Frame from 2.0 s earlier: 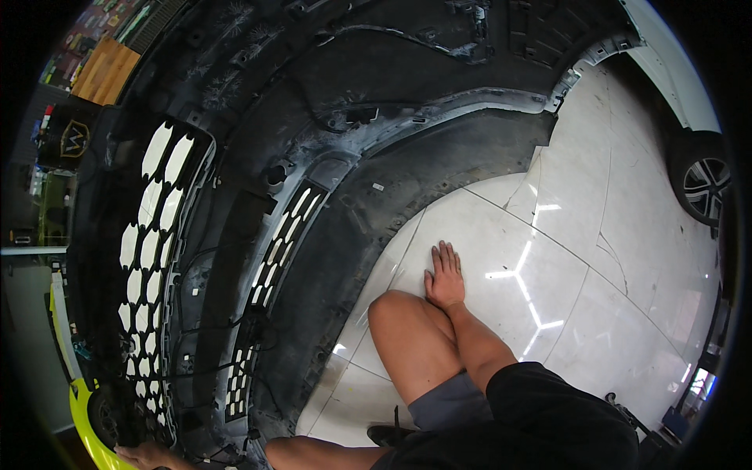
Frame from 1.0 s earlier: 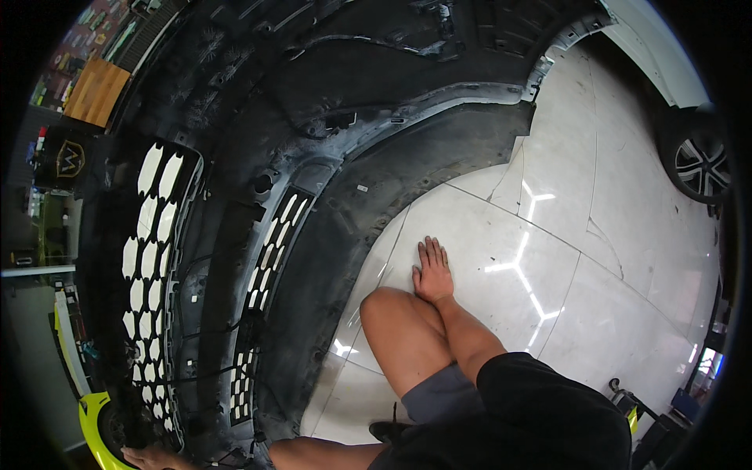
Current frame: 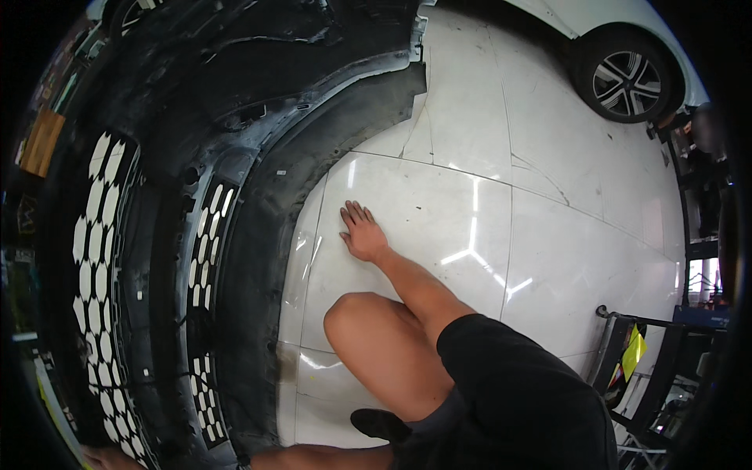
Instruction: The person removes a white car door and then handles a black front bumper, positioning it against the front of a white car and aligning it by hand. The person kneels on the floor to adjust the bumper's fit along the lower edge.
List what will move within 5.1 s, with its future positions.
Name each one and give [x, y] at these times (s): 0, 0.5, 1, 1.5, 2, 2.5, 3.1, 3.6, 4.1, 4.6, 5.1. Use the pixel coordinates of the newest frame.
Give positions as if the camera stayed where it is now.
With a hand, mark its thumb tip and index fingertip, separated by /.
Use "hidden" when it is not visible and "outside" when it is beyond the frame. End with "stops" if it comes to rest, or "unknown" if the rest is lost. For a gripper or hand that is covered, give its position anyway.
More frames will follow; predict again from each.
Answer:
black front bumper: [167, 264] [161, 321] [152, 353] [139, 385] [122, 420] [124, 419] [121, 409] [121, 390] [120, 403] [128, 418] [131, 430]
teal-handled screwdriver: hidden [40, 270] [40, 270] [40, 270] [40, 270] [40, 270] [51, 272] [72, 345] [93, 365] [60, 288] [83, 288]
left hand: [82, 446]/[79, 446] [82, 429]/[81, 427] [82, 427]/[82, 424] [88, 426]/[79, 423] [89, 434]/[80, 430] stops
right hand: [345, 232]/[346, 212] [459, 257]/[446, 262] [605, 286]/[563, 282] [576, 282]/[557, 296] [575, 296]/[548, 310] [343, 346]/[363, 322] [52, 287]/[64, 303] [75, 342]/[66, 346] [103, 351]/[82, 364] [57, 312]/[75, 307] [72, 302]/[93, 324]

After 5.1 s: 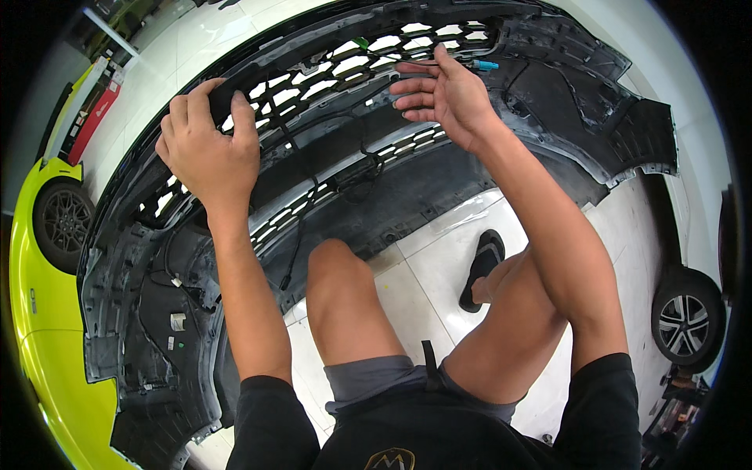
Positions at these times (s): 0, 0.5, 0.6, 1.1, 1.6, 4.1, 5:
black front bumper: [317, 155] [319, 158] [320, 157] [331, 162] [338, 146] [612, 347] [612, 347]
left hand: [240, 94]/[221, 82] [238, 96]/[219, 84] [238, 96]/[219, 83] [237, 96]/[214, 81] [234, 97]/[213, 84] [633, 251]/[634, 194] [636, 269]/[665, 250]
right hand: [442, 48]/[400, 70] [429, 52]/[391, 77] [432, 51]/[394, 75] [436, 45]/[401, 71] [434, 50]/[395, 76] outside outside

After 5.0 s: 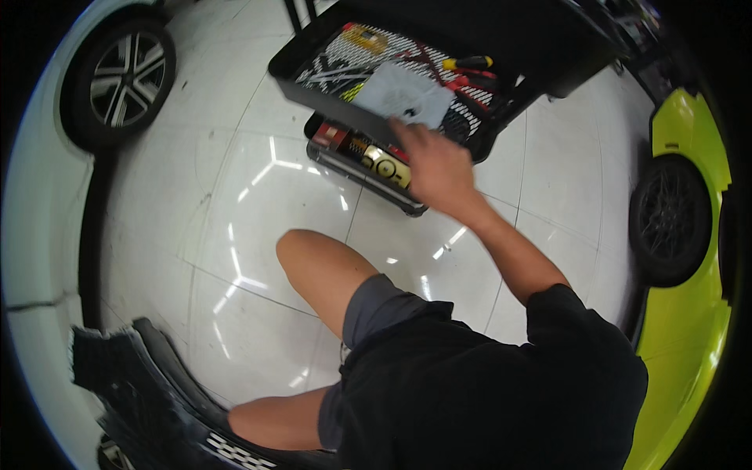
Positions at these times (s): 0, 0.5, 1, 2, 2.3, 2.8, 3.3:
black three-tier tool cart: [399, 92] [405, 94] [411, 80] stops
yellow-green sheet: [362, 114] [362, 114] [369, 105] [375, 115] [376, 117] [400, 121] [419, 123]
left hand: outside [230, 436]/[232, 423] [261, 444]/[261, 431] [272, 433]/[272, 424] [263, 422]/[262, 414] [260, 443]/[257, 436] [265, 387]/[245, 387]
right hand: [418, 161]/[398, 122] [435, 89]/[443, 86] [393, 131]/[392, 110] [412, 113]/[413, 105] [394, 122]/[395, 114] [407, 150]/[404, 135] [423, 152]/[425, 139]

